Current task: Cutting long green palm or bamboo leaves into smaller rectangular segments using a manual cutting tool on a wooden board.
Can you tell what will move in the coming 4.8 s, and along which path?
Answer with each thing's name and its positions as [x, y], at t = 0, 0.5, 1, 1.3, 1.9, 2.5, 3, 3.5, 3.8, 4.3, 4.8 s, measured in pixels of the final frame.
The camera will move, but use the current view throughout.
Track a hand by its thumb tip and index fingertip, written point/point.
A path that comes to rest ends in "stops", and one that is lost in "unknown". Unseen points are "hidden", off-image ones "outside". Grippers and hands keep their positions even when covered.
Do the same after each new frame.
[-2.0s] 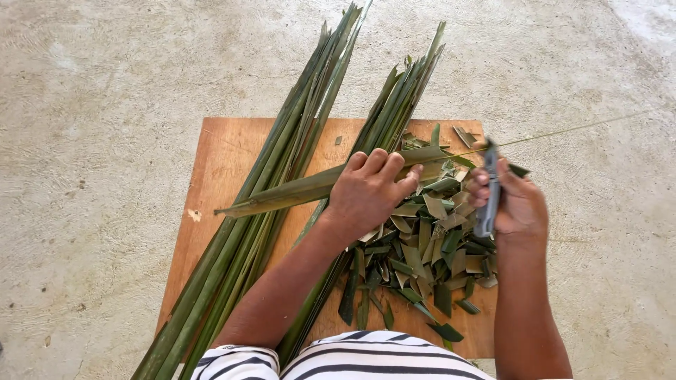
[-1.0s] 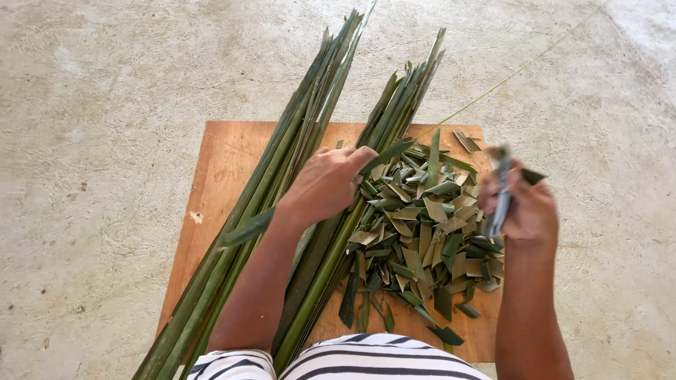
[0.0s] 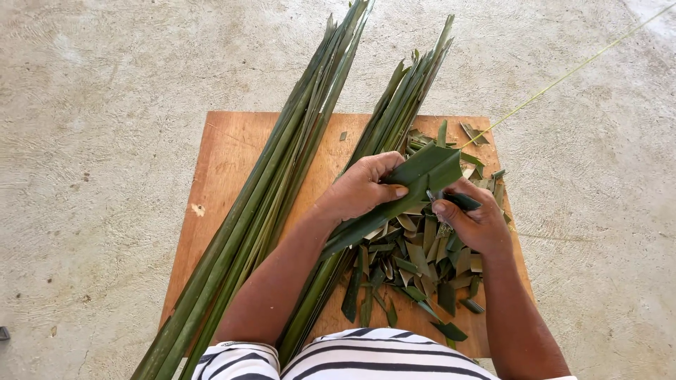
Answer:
gray utility knife: [437, 205] [473, 177] [440, 210] [430, 211] [434, 190] [447, 211] [484, 194] [483, 193] [437, 208] [440, 208] [459, 208]
green palm leaf with long thin midrib: [401, 194] [402, 200] [365, 191] [364, 196] [371, 198] [380, 199] [358, 200] [350, 193] [357, 197] [359, 197] [384, 203]
left hand: [406, 191]/[406, 183] [408, 196]/[406, 188] [397, 175]/[403, 159] [406, 184]/[409, 159] [400, 184]/[408, 169] [401, 184]/[402, 174] [395, 184]/[401, 177] [401, 183]/[405, 174] [393, 175]/[398, 171] [389, 180]/[397, 171] [397, 187]/[397, 185]
right hand: [437, 203]/[432, 183] [459, 177]/[464, 153] [439, 191]/[423, 176] [431, 188]/[423, 178] [432, 177]/[440, 154] [454, 192]/[432, 171] [498, 163]/[478, 151] [495, 162]/[471, 147] [442, 181]/[425, 157] [449, 184]/[427, 157] [470, 193]/[439, 165]

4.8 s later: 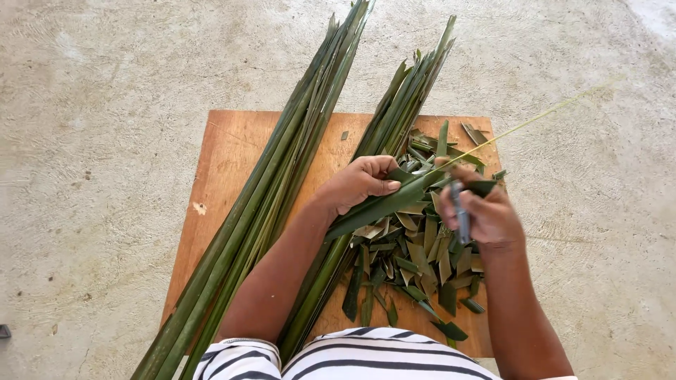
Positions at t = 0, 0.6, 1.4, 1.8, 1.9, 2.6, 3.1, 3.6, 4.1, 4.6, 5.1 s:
gray utility knife: [461, 209] [467, 207] [503, 192] [445, 207] [443, 207] [444, 187] [470, 200] [445, 207] [442, 196] [480, 195] [489, 194]
green palm leaf with long thin midrib: [386, 204] [382, 208] [386, 177] [386, 176] [386, 176] [389, 193] [395, 174] [398, 192] [401, 195] [387, 198] [377, 195]
left hand: [399, 188]/[399, 186] [401, 191]/[404, 186] [398, 191]/[396, 181] [400, 182]/[426, 159] [403, 182]/[428, 158] [399, 191]/[425, 163] [397, 181]/[391, 178] [404, 191]/[403, 186] [405, 195]/[410, 187] [397, 195]/[401, 189] [390, 193]/[394, 181]
right hand: [472, 194]/[440, 166] [479, 200]/[456, 168] [534, 160]/[511, 146] [451, 182]/[444, 172] [449, 183]/[440, 173] [441, 181]/[451, 164] [475, 177]/[463, 162] [445, 199]/[447, 197] [439, 189]/[443, 173] [487, 162]/[481, 148] [495, 167]/[477, 154]

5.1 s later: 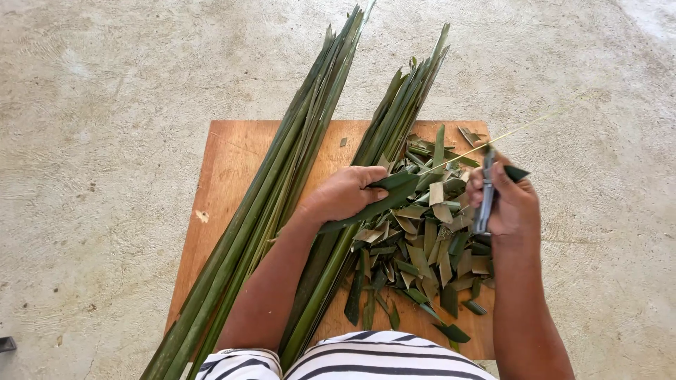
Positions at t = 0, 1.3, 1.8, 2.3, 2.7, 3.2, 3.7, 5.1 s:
gray utility knife: [486, 193] [470, 206] [485, 199] [490, 197] [452, 211] [482, 198] [462, 208] [524, 193]
green palm leaf with long thin midrib: [375, 197] [358, 182] [358, 178] [353, 173] [364, 186] [379, 199] [382, 206] [347, 176]
left hand: [387, 195]/[391, 183] [395, 184]/[399, 175] [396, 177]/[394, 177] [391, 177]/[391, 174] [391, 182]/[387, 175] [385, 192]/[392, 189] [397, 194]/[400, 204] [359, 183]/[362, 177]
right hand: [491, 166]/[473, 154] [490, 171]/[467, 156] [507, 167]/[478, 156] [503, 165]/[479, 159] [456, 194]/[440, 163] [484, 175]/[464, 159] [462, 201]/[447, 173] [565, 163]/[537, 149]

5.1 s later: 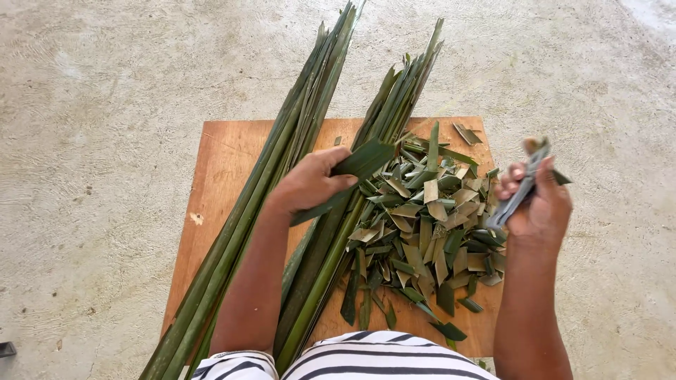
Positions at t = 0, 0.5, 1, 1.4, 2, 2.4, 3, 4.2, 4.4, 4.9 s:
gray utility knife: [521, 189] [428, 218] [431, 212] [430, 192] [442, 214] [435, 207] [469, 180] [447, 210] [486, 195] [482, 197]
green palm leaf with long thin midrib: [343, 174] [372, 183] [375, 188] [374, 196] [386, 193] [395, 196] [386, 206] [364, 195] [357, 192] [356, 187]
left hand: [355, 180]/[358, 175] [393, 182]/[403, 159] [391, 182]/[401, 163] [391, 186]/[389, 184] [394, 187]/[392, 184] [401, 194]/[398, 191] [402, 199]/[401, 192] [383, 187]/[394, 180] [379, 190]/[392, 183] [394, 184]/[397, 178]
right hand: [561, 158]/[533, 145] [434, 191]/[420, 178] [425, 189]/[424, 173] [426, 184]/[434, 167] [445, 196]/[427, 175] [428, 204]/[429, 190] [459, 177]/[462, 158] [449, 185]/[438, 167] [498, 171]/[483, 155] [493, 169]/[474, 156]

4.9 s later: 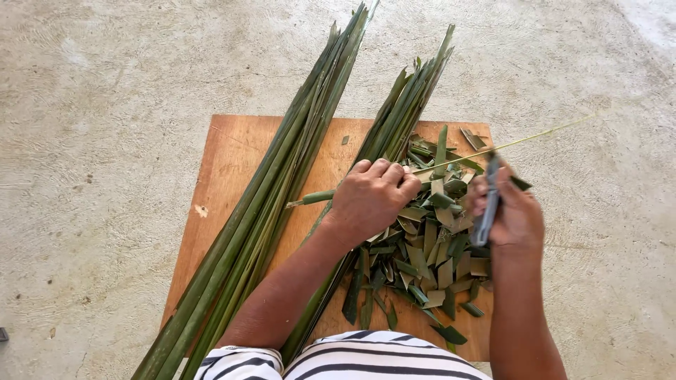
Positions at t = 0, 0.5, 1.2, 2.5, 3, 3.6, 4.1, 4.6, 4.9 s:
gray utility knife: [489, 201] [466, 208] [493, 200] [463, 222] [529, 198] [565, 191] [430, 222] [434, 218] [438, 216]
green palm leaf with long thin midrib: [364, 186] [370, 191] [384, 203] [388, 214] [396, 218] [331, 172] [371, 169] [398, 178] [397, 183]
left hand: [403, 185]/[406, 178] [396, 184]/[395, 180] [398, 189]/[401, 189] [414, 201]/[409, 216] [415, 204]/[411, 220] [329, 170]/[333, 173] [380, 170]/[384, 155] [414, 191]/[417, 172] [404, 185]/[415, 170]
right hand: [502, 172]/[482, 159] [472, 185]/[452, 165] [503, 179]/[480, 161] [469, 212]/[451, 182] [551, 183]/[536, 158] [611, 169]/[594, 149] [435, 199]/[416, 183] [441, 194]/[429, 182] [434, 196]/[431, 175]

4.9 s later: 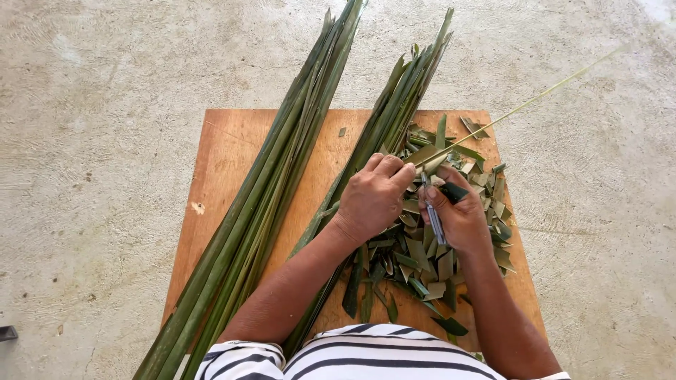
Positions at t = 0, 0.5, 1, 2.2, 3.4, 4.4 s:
gray utility knife: [433, 210] [440, 191] [460, 205] [479, 175] [484, 196] [431, 215]
green palm leaf with long thin midrib: [391, 177] [396, 181] [400, 187] [396, 200] [372, 183] [368, 178]
left hand: [398, 179]/[409, 164] [414, 183]/[407, 178] [408, 185]/[408, 177] [409, 196]/[402, 191] [392, 183]/[402, 175] [405, 186]/[399, 182]
right hand: [429, 189]/[426, 169] [436, 180]/[445, 163] [465, 188]/[449, 162] [475, 172]/[478, 154] [492, 168]/[473, 155] [439, 185]/[423, 175]

